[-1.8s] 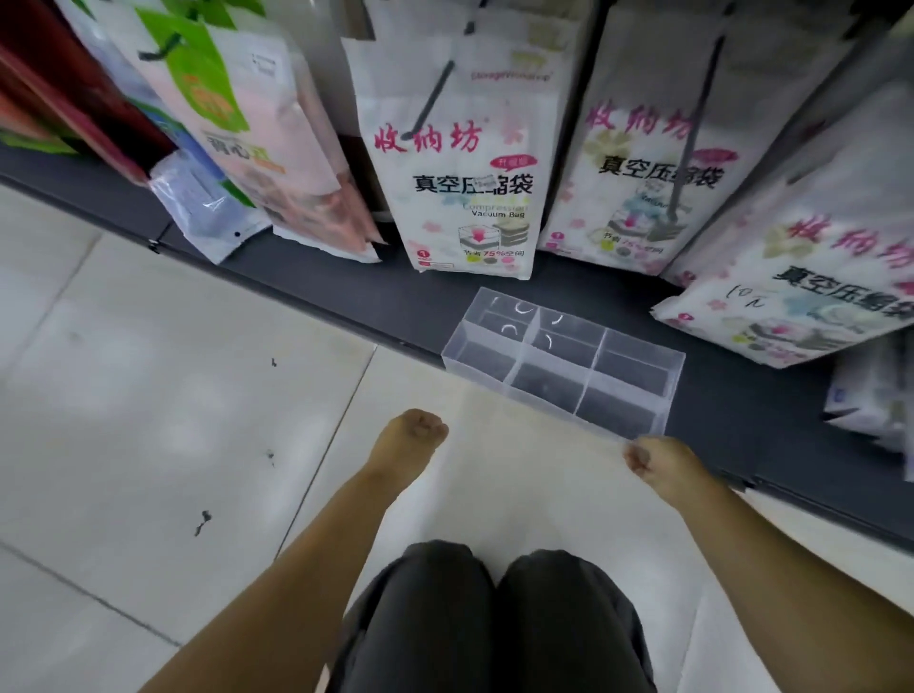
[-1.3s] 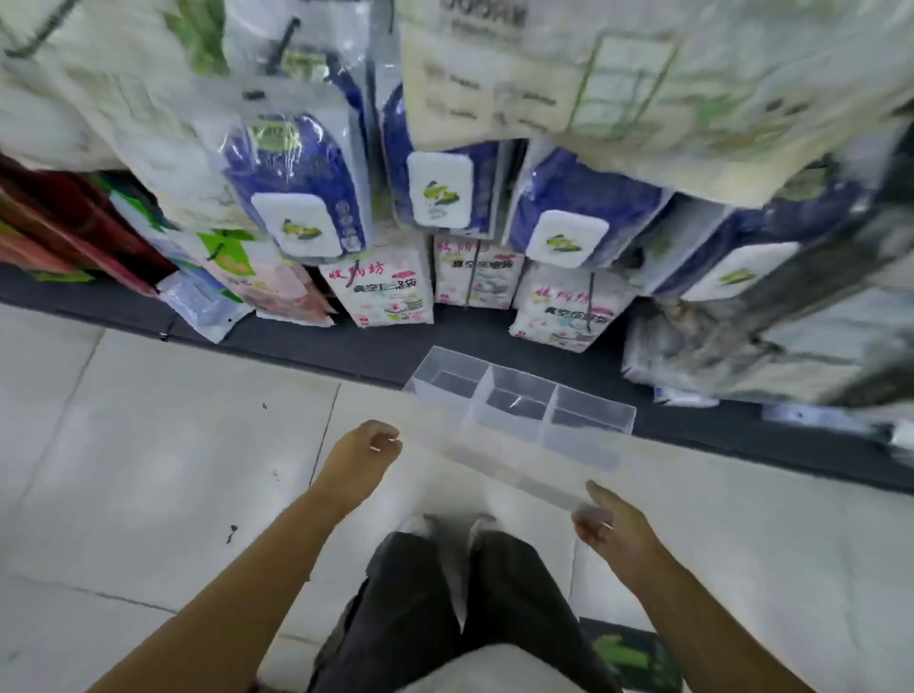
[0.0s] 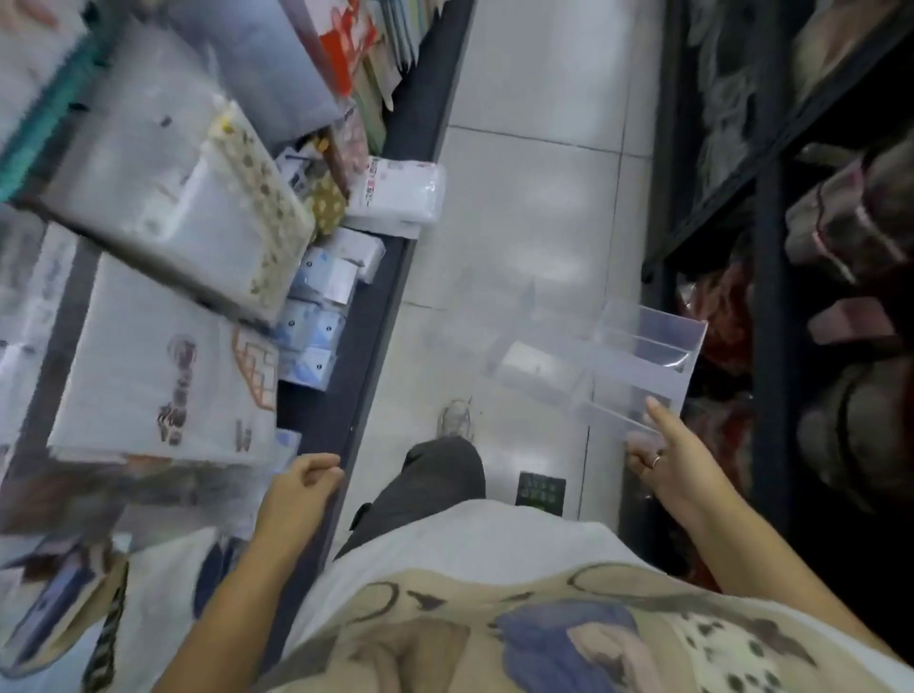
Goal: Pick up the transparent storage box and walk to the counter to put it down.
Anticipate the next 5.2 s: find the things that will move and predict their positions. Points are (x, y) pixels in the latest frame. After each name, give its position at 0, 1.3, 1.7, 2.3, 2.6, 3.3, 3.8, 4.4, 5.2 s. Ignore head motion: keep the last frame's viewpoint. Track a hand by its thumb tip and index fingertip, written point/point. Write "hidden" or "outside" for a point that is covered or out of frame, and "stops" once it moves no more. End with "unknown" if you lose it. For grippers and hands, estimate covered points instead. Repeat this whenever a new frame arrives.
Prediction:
clear six-compartment storage box: (574, 350) outside outside outside outside outside outside outside outside
left hand: (339, 473)/(341, 463) outside outside outside outside outside outside outside outside
right hand: (642, 401)/(630, 402) outside outside outside outside outside outside outside outside

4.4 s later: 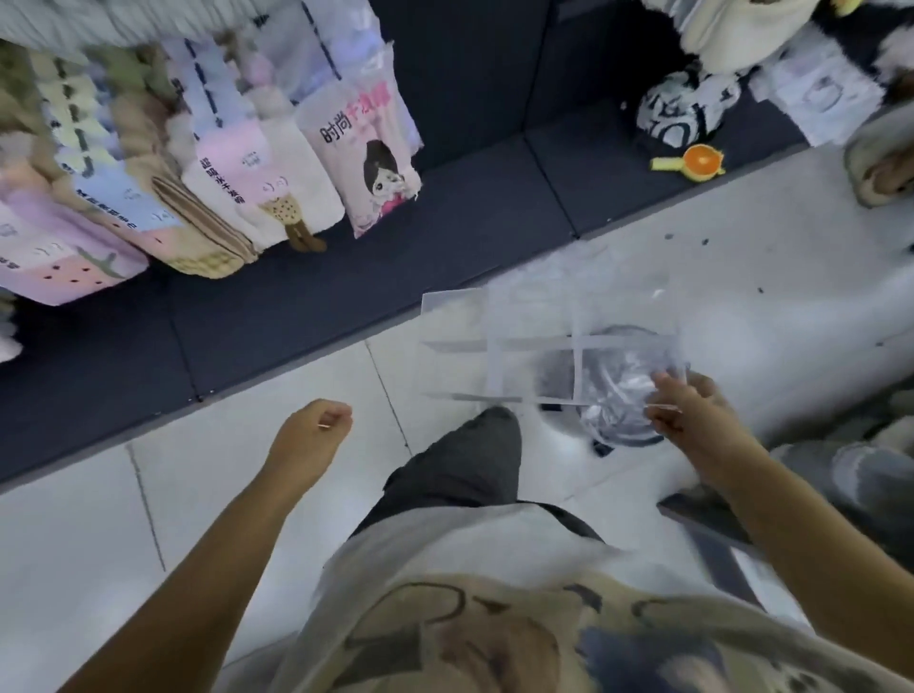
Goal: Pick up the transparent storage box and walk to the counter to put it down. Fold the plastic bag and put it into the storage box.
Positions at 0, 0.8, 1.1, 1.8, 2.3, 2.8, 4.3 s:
clear six-compartment storage box: (550, 343) (566, 161) (545, 183) (524, 209) (532, 213) (509, 171) (512, 172)
left hand: (347, 418)/(352, 414) (486, 240)/(486, 250) (519, 233)/(508, 239) (537, 265)/(515, 255) (541, 267)/(516, 254) (537, 273)/(516, 255) (559, 223)/(561, 226)
right hand: (655, 371)/(659, 373) (618, 160)/(623, 176) (585, 171)/(591, 179) (564, 200)/(569, 189) (534, 249)/(522, 223) (511, 204)/(503, 178) (590, 235)/(575, 208)

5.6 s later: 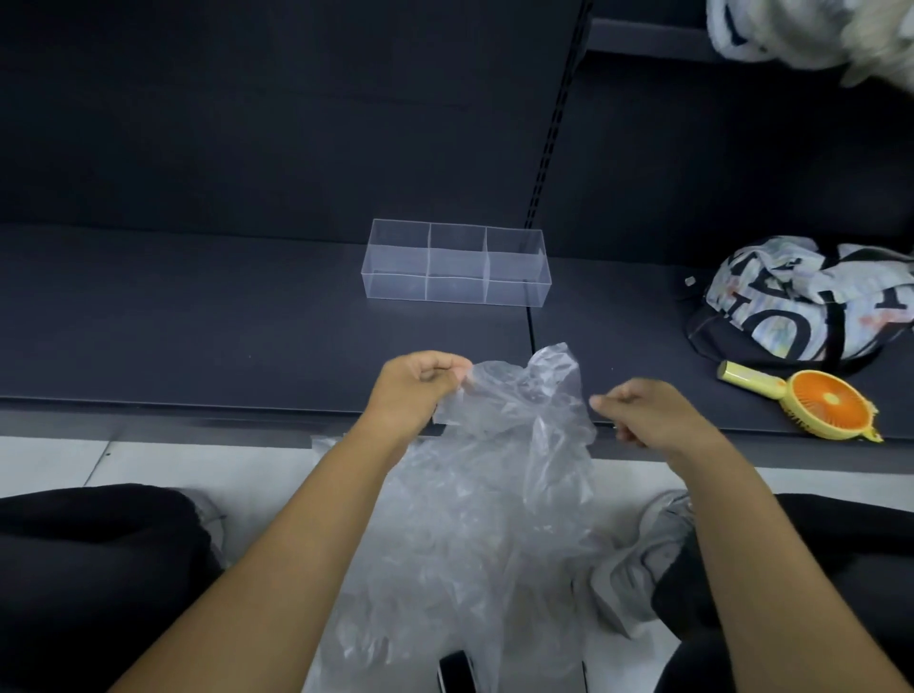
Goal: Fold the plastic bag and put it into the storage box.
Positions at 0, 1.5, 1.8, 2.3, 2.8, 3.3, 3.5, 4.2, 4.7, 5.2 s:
translucent plastic bag: (526, 429) (433, 431) (429, 428) (436, 393) (470, 375) (481, 341) (483, 348) (473, 362) (476, 379) (452, 375)
left hand: (464, 370)/(474, 367) (370, 361)/(365, 379) (333, 369)/(353, 397) (366, 344)/(361, 354) (356, 316)/(360, 323) (455, 367)/(461, 409) (465, 390)/(464, 405) (391, 390)/(396, 404) (414, 358)/(410, 379) (370, 353)/(357, 340)
right hand: (585, 392)/(601, 413) (516, 429)/(526, 386) (517, 409)/(521, 398) (551, 378)/(537, 385) (558, 335)/(558, 331) (541, 337)/(522, 353) (520, 389)/(526, 379) (592, 402)/(591, 396) (560, 374)/(575, 353) (436, 372)/(454, 342)

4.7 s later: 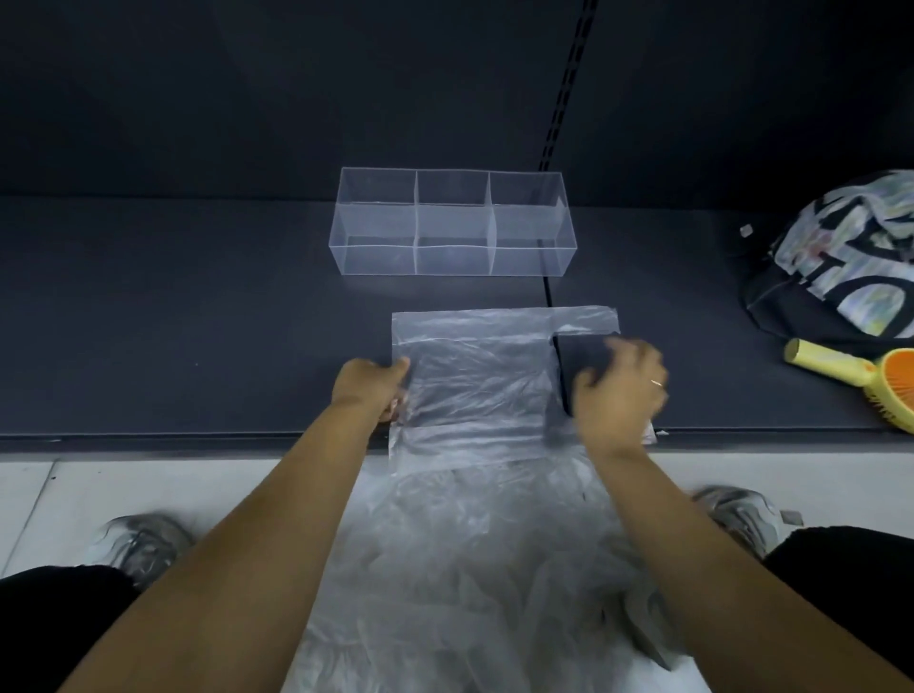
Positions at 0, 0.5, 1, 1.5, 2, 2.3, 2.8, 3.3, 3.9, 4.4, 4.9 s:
translucent plastic bag: (486, 386) (455, 377) (455, 375) (450, 373) (450, 379) (446, 381) (449, 381) (439, 387) (425, 365) stops
left hand: (405, 358)/(402, 386) (349, 355)/(331, 338) (401, 359)/(377, 318) (406, 405)/(387, 364) (424, 490)/(415, 416) (361, 464)/(382, 442) (375, 455)/(404, 403) (393, 432)/(395, 444) (330, 360)/(328, 372) (327, 337)/(313, 336) (390, 382)/(371, 336)
right hand: (594, 375)/(612, 345) (434, 374)/(456, 331) (498, 327)/(526, 293) (420, 397)/(439, 355) (503, 451)/(518, 397) (471, 451)/(469, 426) (481, 464)/(483, 419) (502, 444)/(498, 442) (555, 336)/(553, 335) (546, 326)/(547, 330) (562, 329)/(565, 322)

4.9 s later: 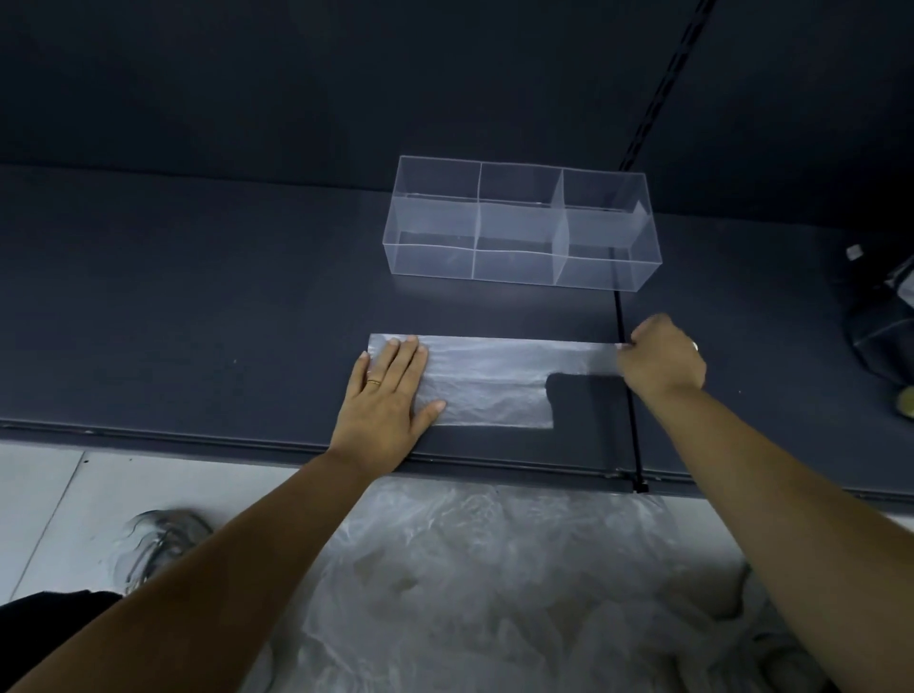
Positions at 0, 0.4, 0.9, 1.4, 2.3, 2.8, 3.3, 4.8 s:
translucent plastic bag: (480, 377) (488, 375) (488, 377) (499, 382) (499, 378) (506, 378) (514, 378) (504, 432)
left hand: (439, 399)/(419, 343) (436, 403)/(419, 341) (451, 405)/(428, 347) (462, 417)/(485, 382) (394, 372)/(396, 380) (476, 421)/(457, 372) (476, 444)/(451, 382) (556, 450)/(576, 411)
right hand: (634, 353)/(637, 344) (433, 376)/(442, 336) (533, 431)/(542, 403) (564, 412)/(562, 418) (555, 366)/(553, 371) (561, 364)/(558, 365) (463, 405)/(463, 360) (611, 392)/(598, 407)

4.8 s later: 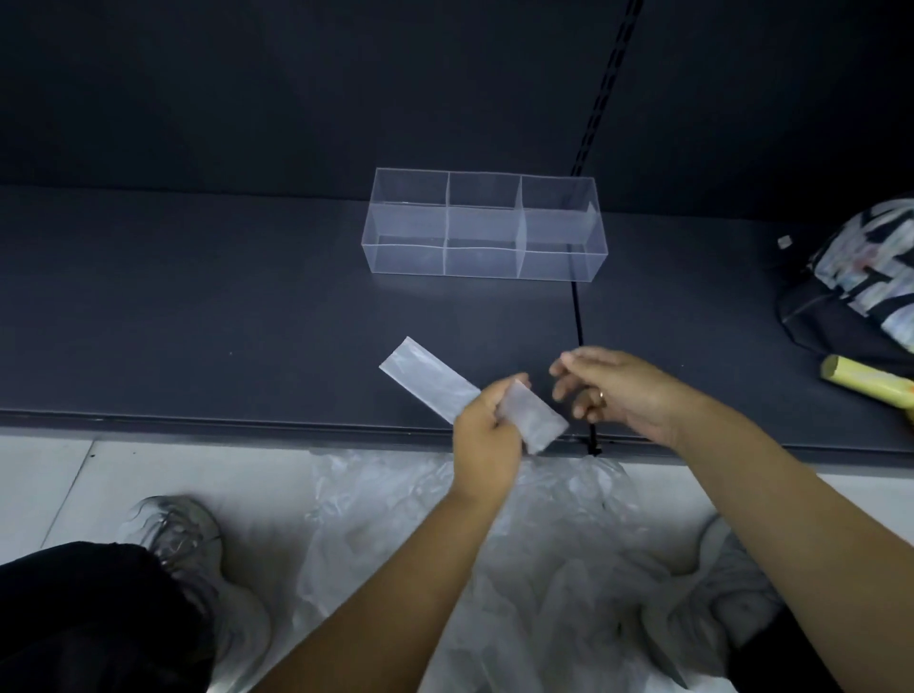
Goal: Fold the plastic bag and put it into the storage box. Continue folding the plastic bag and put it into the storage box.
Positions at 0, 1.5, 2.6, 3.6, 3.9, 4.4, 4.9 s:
translucent plastic bag: (468, 400) (469, 377) (459, 366) (566, 219) (566, 246) (562, 250) (559, 256)
left hand: (515, 414)/(529, 379) (480, 397)/(486, 385) (464, 381)/(452, 336) (463, 377)/(431, 334) (462, 379)/(430, 345) (459, 378)/(429, 340) (440, 413)/(420, 366)
right hand: (558, 362)/(548, 375) (510, 370)/(506, 370) (481, 375)/(484, 362) (587, 214)/(593, 202) (584, 236)/(585, 220) (584, 231)/(595, 243) (462, 553)/(487, 509)

